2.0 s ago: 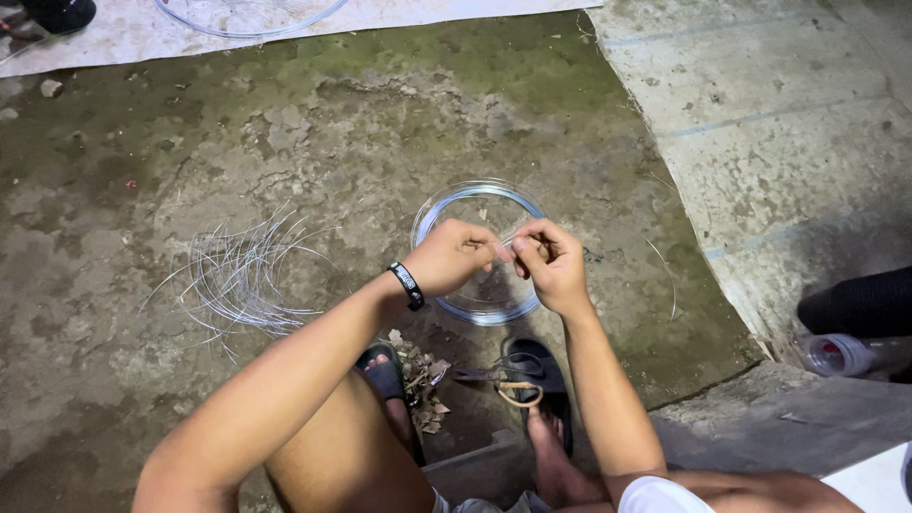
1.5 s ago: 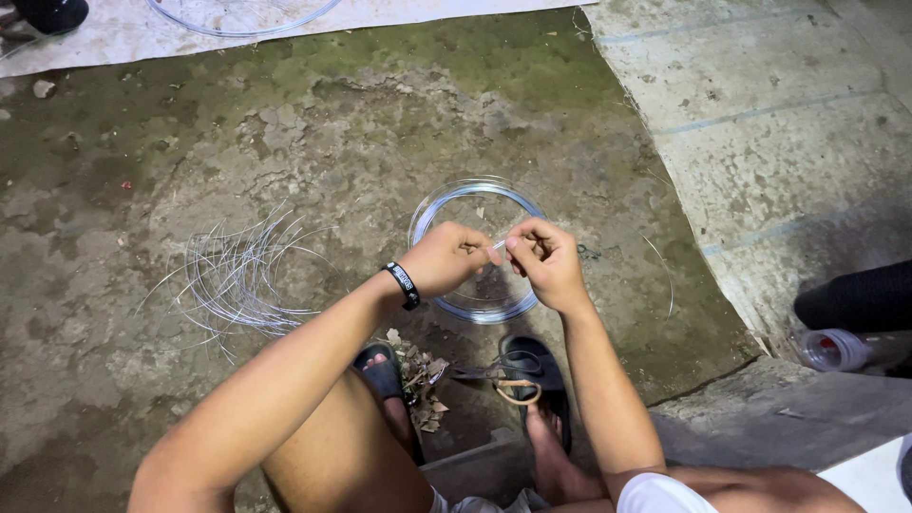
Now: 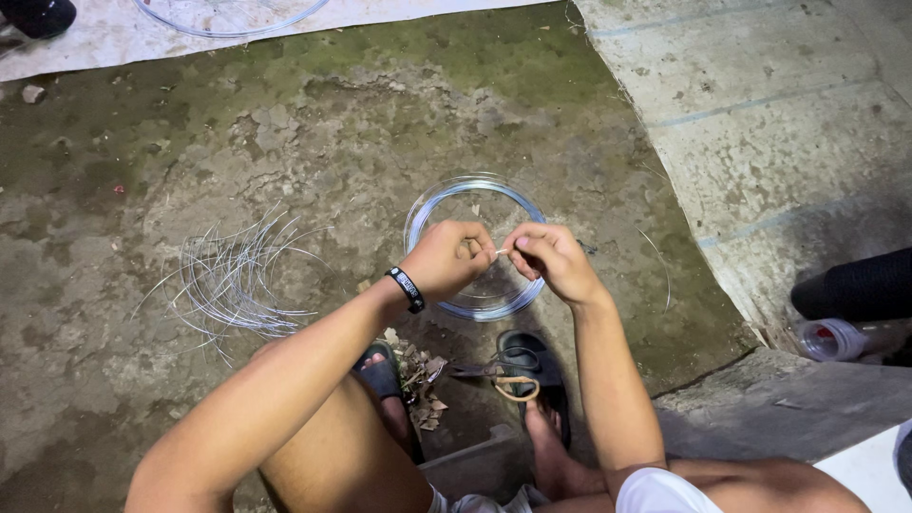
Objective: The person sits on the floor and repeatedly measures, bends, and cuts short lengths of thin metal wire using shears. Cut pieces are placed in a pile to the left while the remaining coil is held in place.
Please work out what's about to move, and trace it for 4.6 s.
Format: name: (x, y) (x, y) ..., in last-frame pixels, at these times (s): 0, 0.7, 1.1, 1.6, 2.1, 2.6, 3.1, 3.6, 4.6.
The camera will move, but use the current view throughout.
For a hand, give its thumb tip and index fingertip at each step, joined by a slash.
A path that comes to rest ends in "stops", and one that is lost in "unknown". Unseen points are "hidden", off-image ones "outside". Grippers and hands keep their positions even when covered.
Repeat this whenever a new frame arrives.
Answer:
right hand: (520, 241)/(508, 251) (499, 252)/(504, 259) (502, 266)/(501, 273) (504, 255)/(505, 263) (504, 262)/(508, 263) (504, 257)/(507, 260) (504, 255)/(505, 258) (499, 261)/(503, 263) (547, 251)/(546, 250)

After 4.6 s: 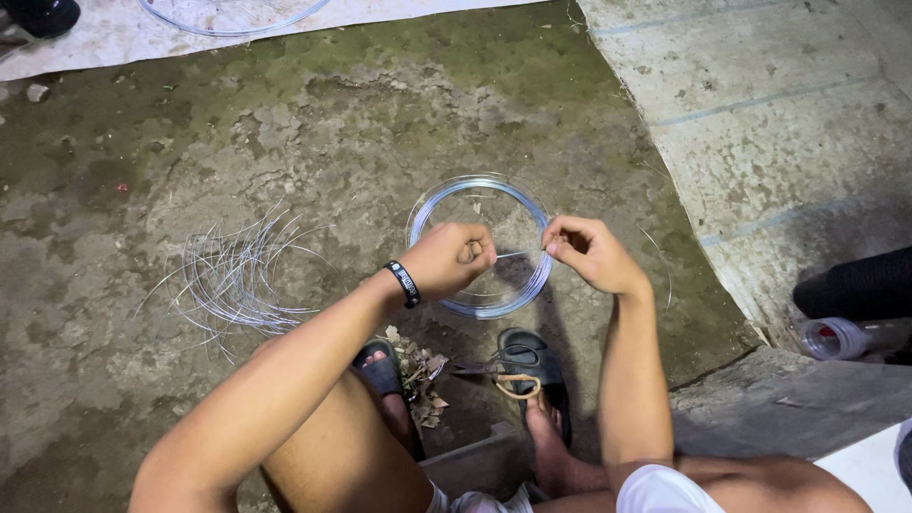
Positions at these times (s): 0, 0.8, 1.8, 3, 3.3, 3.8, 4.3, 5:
long curved thin wire strand: (519, 255) (533, 261) (533, 198) (554, 190) (550, 192) (558, 200) (545, 203) (543, 205)
short straight wire piece: (509, 255) (513, 264) hidden (529, 215) (530, 216) (532, 217) hidden hidden
left hand: (491, 259)/(486, 259) (499, 269)/(493, 267) (510, 219)/(511, 224) (517, 226)/(514, 232) (512, 223)/(509, 229) (513, 229)/(510, 233) (508, 225)/(508, 230) (505, 224)/(501, 229)
right hand: (548, 250)/(548, 249) (530, 266)/(530, 263) (527, 213)/(523, 217) (546, 206)/(544, 209) (524, 215)/(524, 217) (558, 203)/(556, 208) (530, 215)/(530, 218) (523, 216)/(524, 220)

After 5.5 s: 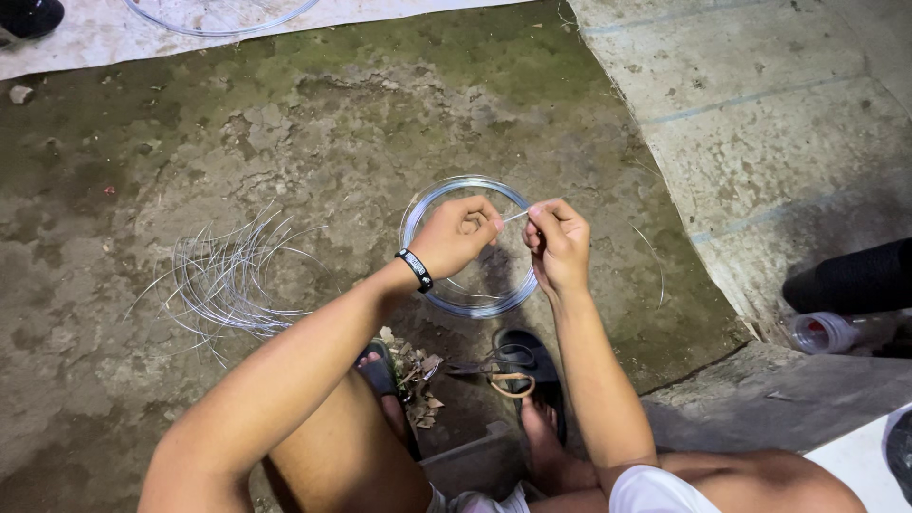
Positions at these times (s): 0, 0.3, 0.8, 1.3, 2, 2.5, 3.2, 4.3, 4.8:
long curved thin wire strand: (533, 209) (538, 208) (539, 210) (509, 261) (486, 272) (490, 230) (478, 167) (488, 166) (486, 156)
left hand: (499, 225)/(497, 229) (500, 233)/(496, 238) (494, 238)/(494, 242) (497, 266)/(498, 268) (470, 264)/(476, 270) (478, 227)/(467, 220) (494, 217)/(496, 218) (493, 214)/(492, 216) (484, 207)/(485, 208)
right hand: (534, 210)/(533, 215) (531, 213)/(532, 217) (529, 217)/(529, 220) (524, 257)/(524, 243) (494, 276)/(494, 278) (507, 240)/(506, 246) (501, 224)/(495, 225) (494, 230)/(485, 229) (483, 229)/(479, 229)

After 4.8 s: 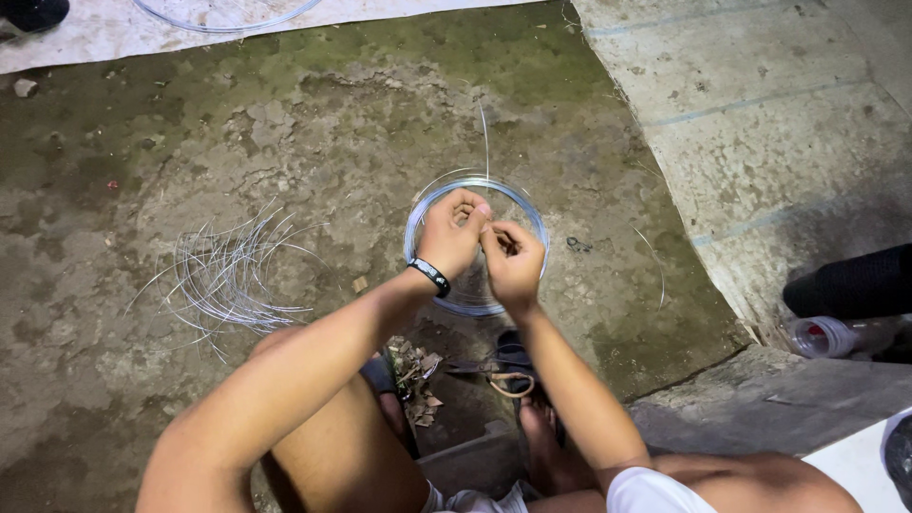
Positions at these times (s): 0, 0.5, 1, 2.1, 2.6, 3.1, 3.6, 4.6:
metal shears with tan handle: (489, 372) (488, 372) (490, 371) (609, 285) (610, 252) (573, 291) (561, 280) (552, 275)
long curved thin wire strand: (487, 157) (488, 143) (498, 150) (538, 154) (548, 161) (551, 169) (580, 180) (579, 185)
left hand: (485, 207)/(486, 209) (477, 203)/(476, 207) (479, 211)/(477, 214) (497, 228)/(494, 230) (499, 235)/(497, 237) (500, 240)/(497, 243) (521, 250)/(519, 255) (520, 257)/(520, 259)
right hand: (483, 229)/(479, 229) (517, 404)/(493, 373) (506, 392)/(494, 371) (608, 299)/(587, 251) (667, 256)/(562, 254) (577, 321)/(569, 293) (557, 306)/(546, 276) (546, 300)/(549, 281)

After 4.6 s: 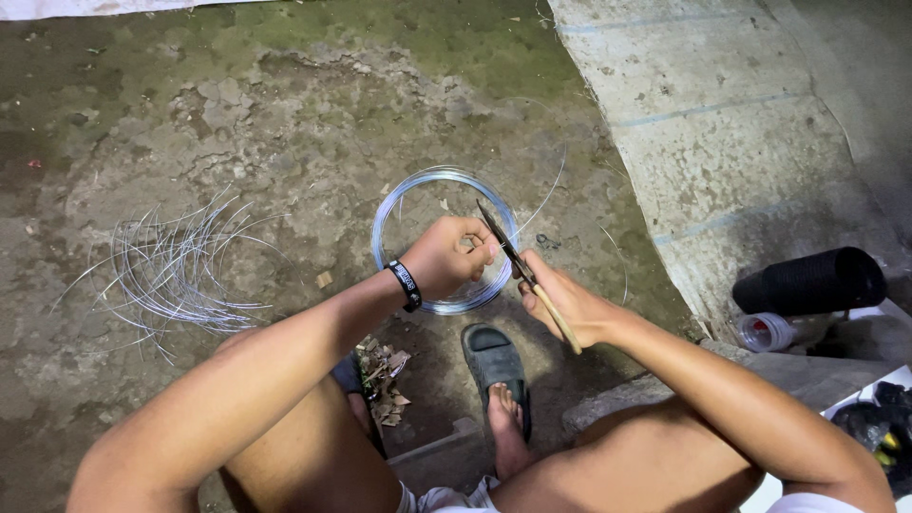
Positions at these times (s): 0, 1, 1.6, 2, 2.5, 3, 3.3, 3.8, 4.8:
metal shears with tan handle: (526, 274) (526, 280) (523, 278) (555, 236) (551, 233) (551, 224) (566, 219) (521, 220) (486, 385)
long curved thin wire strand: (554, 184) (544, 183) (506, 164) (366, 205) (379, 199) (289, 225) (248, 238) (192, 254) hidden
short straight wire piece: hidden hidden hidden hidden (518, 239) (521, 237) (548, 231) (511, 207) (432, 159)
left hand: (493, 253)/(493, 256) (499, 254)/(497, 259) (500, 252)/(499, 256) (512, 245)/(510, 249) (514, 242)/(512, 244) (378, 178)/(378, 176) (226, 212)/(223, 201) (240, 268)/(240, 252) (429, 177)/(435, 204)
right hand: (519, 298)/(520, 278) (528, 304)/(511, 269) (527, 297)/(503, 250) (535, 247)/(530, 245) (522, 236)/(524, 239) (538, 229)/(541, 232) (563, 224)/(565, 225) (533, 230)/(535, 234) (480, 388)/(471, 361)

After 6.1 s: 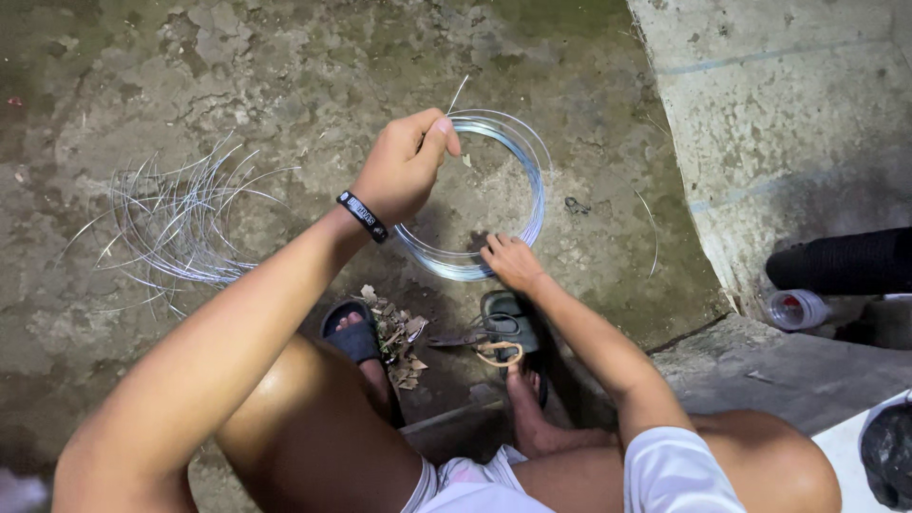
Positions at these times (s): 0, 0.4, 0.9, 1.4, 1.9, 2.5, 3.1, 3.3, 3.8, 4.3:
short straight wire piece: (457, 95) (450, 91) (444, 85) (475, 212) (482, 203) (473, 215) (500, 195) (515, 184) (531, 183) (477, 142)
long curved thin wire strand: (463, 255) (458, 231) (465, 223) (475, 231) (487, 215) (487, 220) (469, 157) (472, 160) (483, 170) (478, 123)
left hand: (444, 125)/(449, 153) (438, 118)/(444, 145) (433, 112)/(440, 139) (460, 214)/(449, 204) (454, 220)/(459, 218) (442, 213)/(444, 214) (462, 163)/(463, 150) (475, 178)/(475, 166) (479, 184)/(484, 167) (458, 151)/(452, 129)
right hand: (494, 262)/(492, 254) (510, 232)/(506, 223) (511, 221)/(510, 211) (508, 212)/(506, 205) (506, 205)/(504, 198) (511, 215)/(508, 200) (464, 186)/(466, 153) (459, 178)/(465, 129) (481, 171)/(476, 154) (509, 149)/(508, 147)

